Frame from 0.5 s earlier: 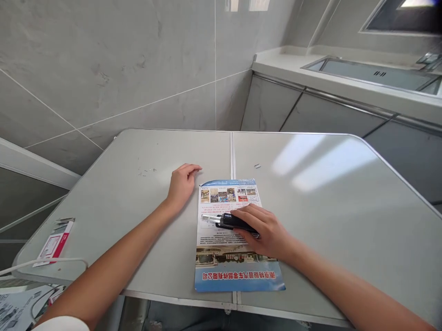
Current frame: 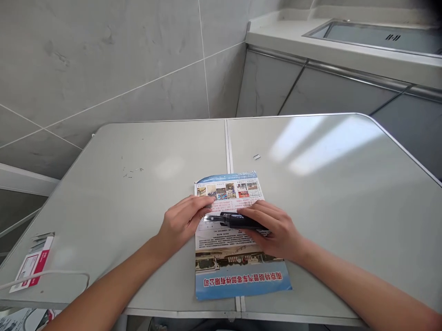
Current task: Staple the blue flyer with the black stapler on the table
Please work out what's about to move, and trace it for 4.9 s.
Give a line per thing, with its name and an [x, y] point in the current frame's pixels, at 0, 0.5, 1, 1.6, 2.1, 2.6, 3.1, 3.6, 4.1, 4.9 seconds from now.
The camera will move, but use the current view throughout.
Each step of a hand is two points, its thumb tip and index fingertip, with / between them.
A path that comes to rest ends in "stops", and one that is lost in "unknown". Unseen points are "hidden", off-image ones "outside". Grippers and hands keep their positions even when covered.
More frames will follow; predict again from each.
black stapler: [243, 222] [247, 218] [248, 219] [246, 239] [277, 186] [286, 196] [285, 208] [281, 204] stops
left hand: [207, 208]/[216, 200] [216, 222]/[225, 219] [214, 222]/[226, 221] [219, 229]/[223, 234] [223, 229]/[233, 212] [221, 230]/[233, 209] [222, 233]/[234, 214] [224, 236]/[236, 216] [227, 236]/[239, 216] [228, 237]/[240, 217]
right hand: [245, 225]/[237, 212] [248, 222]/[240, 211] [248, 222]/[239, 212] [248, 244]/[233, 232] [274, 189]/[272, 180] [281, 203]/[273, 196] [283, 215]/[268, 208] [267, 210]/[267, 204] [272, 210]/[271, 209] [276, 211]/[271, 209]

